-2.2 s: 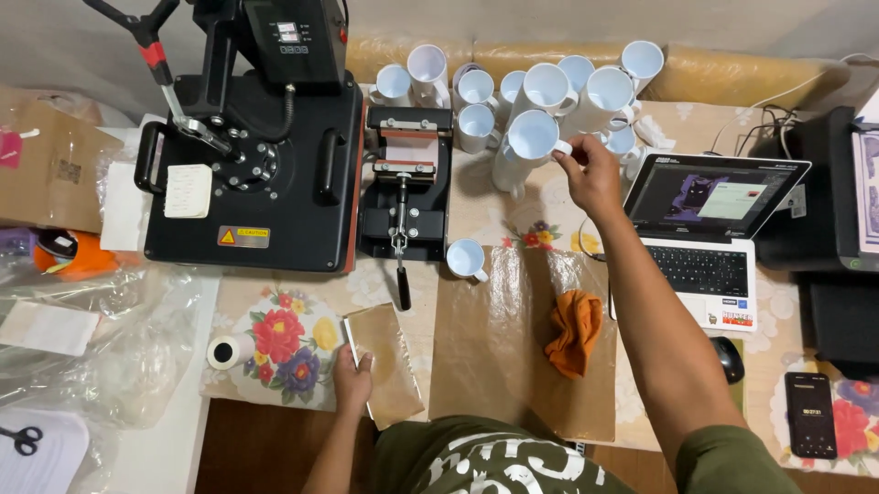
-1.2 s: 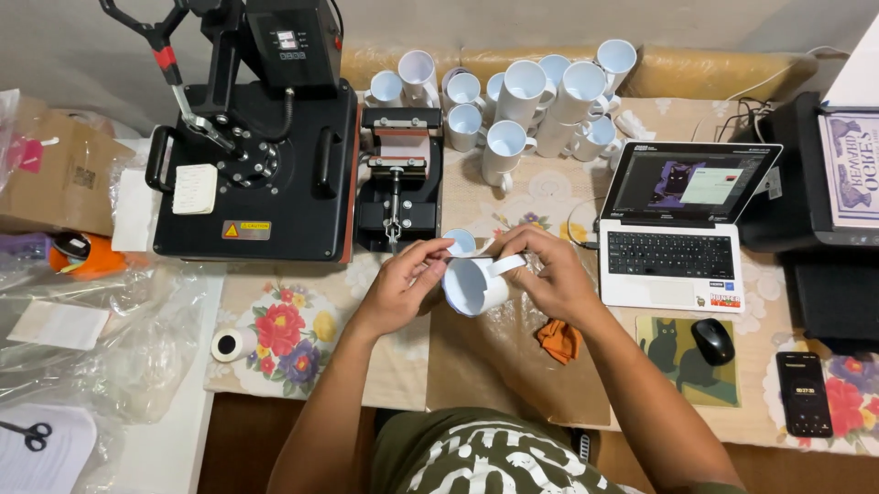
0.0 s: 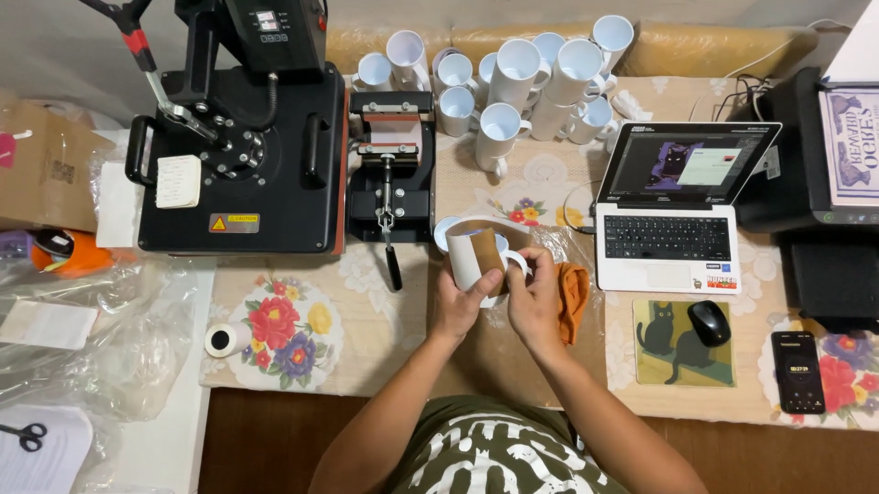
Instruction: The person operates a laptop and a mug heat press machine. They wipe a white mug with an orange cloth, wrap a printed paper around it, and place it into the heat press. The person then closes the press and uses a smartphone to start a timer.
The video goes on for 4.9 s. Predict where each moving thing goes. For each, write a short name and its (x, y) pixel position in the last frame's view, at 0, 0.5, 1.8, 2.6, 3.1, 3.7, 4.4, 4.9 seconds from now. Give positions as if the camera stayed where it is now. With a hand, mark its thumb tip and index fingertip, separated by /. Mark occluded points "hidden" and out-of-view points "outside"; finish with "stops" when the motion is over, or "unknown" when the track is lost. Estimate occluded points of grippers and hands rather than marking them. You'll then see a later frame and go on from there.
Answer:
white ceramic mug: (478, 258) (471, 255) (467, 275) (463, 277) (465, 282) stops
white and brown transfer paper wrap: (474, 261) (468, 258) (464, 297) (463, 286) (465, 293) stops
left hand: (508, 271)/(477, 243) (503, 278)/(469, 236) (461, 289)/(458, 239) (482, 286)/(466, 246) (485, 307)/(473, 250) (478, 283)/(481, 263) (472, 287)/(470, 257) (476, 286)/(473, 258)
right hand: (514, 268)/(519, 257) (503, 272)/(505, 268) (489, 296)/(511, 288) (485, 298)/(505, 290) (488, 304)/(512, 294) stops

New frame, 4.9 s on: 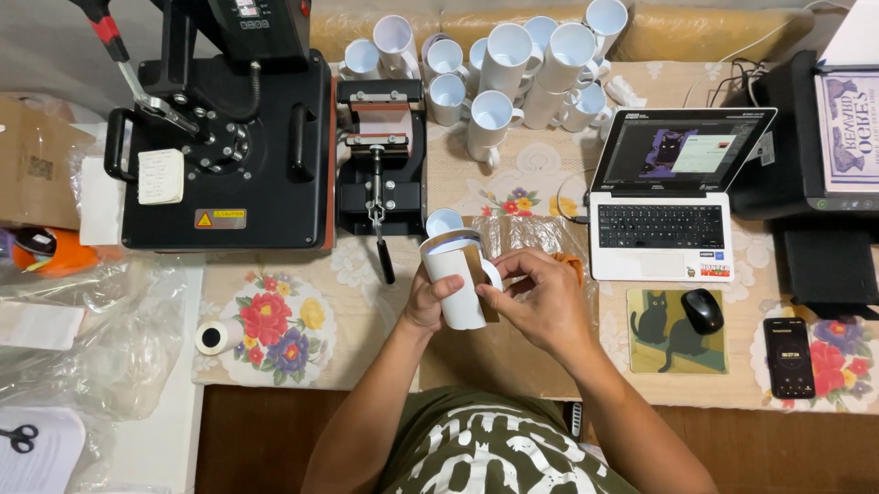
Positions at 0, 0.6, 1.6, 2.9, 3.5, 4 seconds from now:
white ceramic mug: (457, 277) (460, 278) (461, 272) (462, 207) (437, 147) (435, 138)
white and brown transfer paper wrap: (456, 285) (459, 284) (459, 277) (460, 216) (433, 151) (432, 139)
left hand: (467, 278)/(465, 249) (468, 281)/(464, 243) (474, 289)/(459, 251) (310, 74)/(266, 39) (394, 286)/(386, 280) (400, 288)/(391, 282)
right hand: (483, 290)/(500, 281) (473, 294)/(505, 281) (470, 293)/(495, 286) (466, 222)/(489, 221) (443, 155)/(456, 140) (441, 154)/(447, 142)

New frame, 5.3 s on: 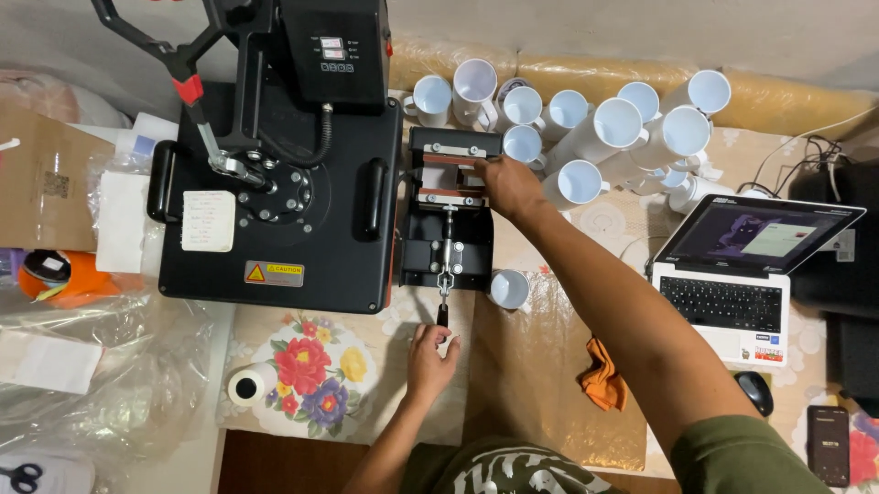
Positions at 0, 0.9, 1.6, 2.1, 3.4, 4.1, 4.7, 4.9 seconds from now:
orange cloth: (603, 376) (603, 376) (603, 376) (603, 376) (562, 357) (490, 272) hidden hidden
black mug press lever: (442, 324) (444, 323) (441, 326) (441, 339) (450, 198) stops
left hand: (457, 339)/(447, 335) (456, 338)/(447, 338) (458, 337)/(442, 328) (456, 353)/(433, 331) (467, 184)/(451, 178) stops
right hand: (493, 187)/(482, 170) (461, 188)/(458, 166) (456, 179)/(448, 164) (480, 183)/(479, 154) (579, 350)/(578, 339) (480, 298)/(490, 257) (459, 268)/(463, 232) (459, 261)/(465, 234)

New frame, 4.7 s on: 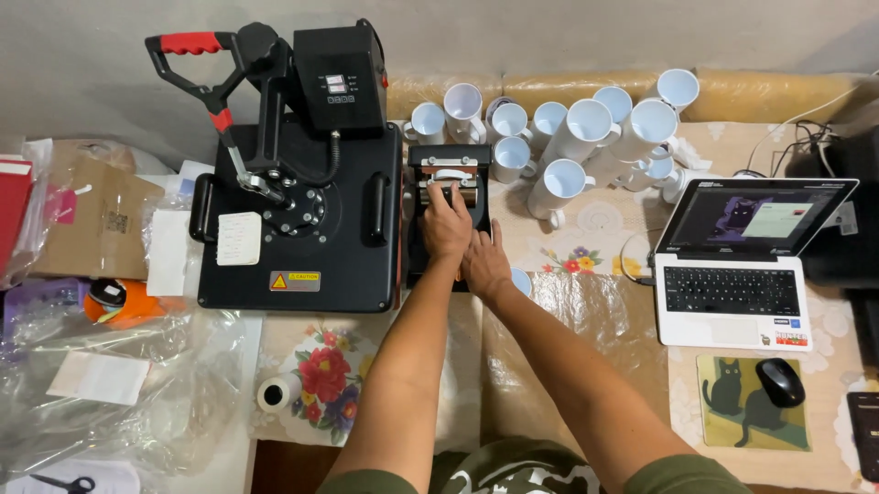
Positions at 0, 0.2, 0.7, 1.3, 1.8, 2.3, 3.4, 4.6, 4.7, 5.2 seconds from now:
orange cloth: hidden hidden hidden hidden hidden (458, 272) (458, 270) (460, 265) (459, 265) (473, 244)

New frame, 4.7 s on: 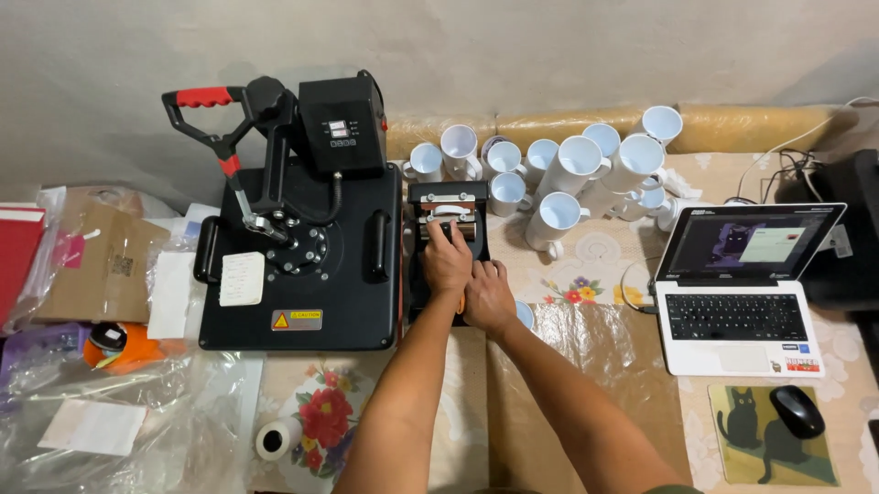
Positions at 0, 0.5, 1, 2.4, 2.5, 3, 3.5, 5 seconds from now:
orange cloth: (461, 301) (478, 276) (469, 306) (464, 288) stops
left hand: (454, 224)/(443, 225) (458, 224)/(448, 221) (463, 231)/(455, 217) (466, 249)/(458, 229) (467, 249)/(458, 229) (465, 247)/(460, 230) (464, 246)/(460, 231) (471, 224)/(472, 244)
right hand: (465, 297)/(465, 283) (477, 308)/(470, 284) (463, 327)/(468, 287) (479, 334)/(469, 266) (480, 338)/(470, 266) (480, 337)/(472, 264) (477, 331)/(472, 265) (481, 338)/(472, 267)

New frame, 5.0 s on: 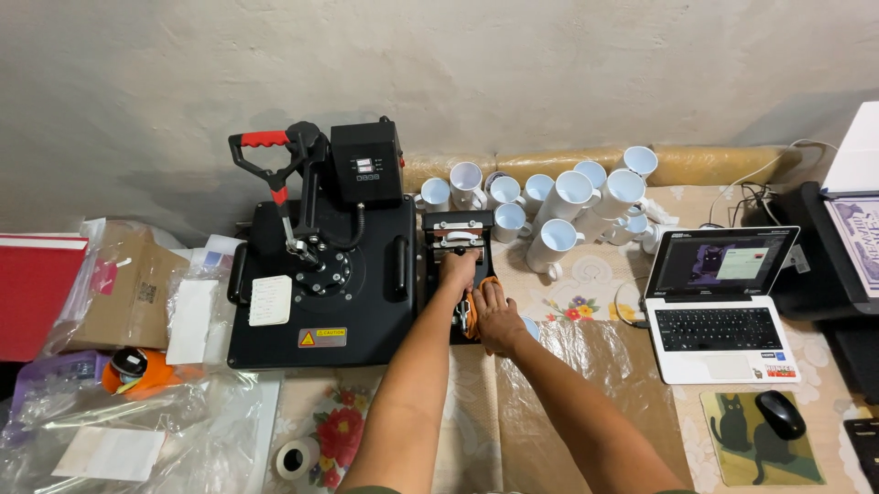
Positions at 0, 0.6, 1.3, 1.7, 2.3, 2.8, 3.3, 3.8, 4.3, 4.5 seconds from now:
black smartphone: (865, 447) (865, 447) (865, 447) (865, 447) (865, 447) outside outside outside outside (829, 132)
black mug press lever: (459, 257) (459, 257) (459, 256) (456, 258) (457, 258) (444, 262) (441, 263) (447, 262) (439, 265) (439, 268)
left hand: (477, 251)/(479, 269) (477, 252)/(478, 270) (478, 252)/(478, 270) (473, 253)/(472, 267) (475, 253)/(469, 265) (465, 253)/(459, 265) (460, 256)/(442, 265) (461, 256)/(459, 269) (454, 259)/(457, 276) (452, 263)/(458, 281)

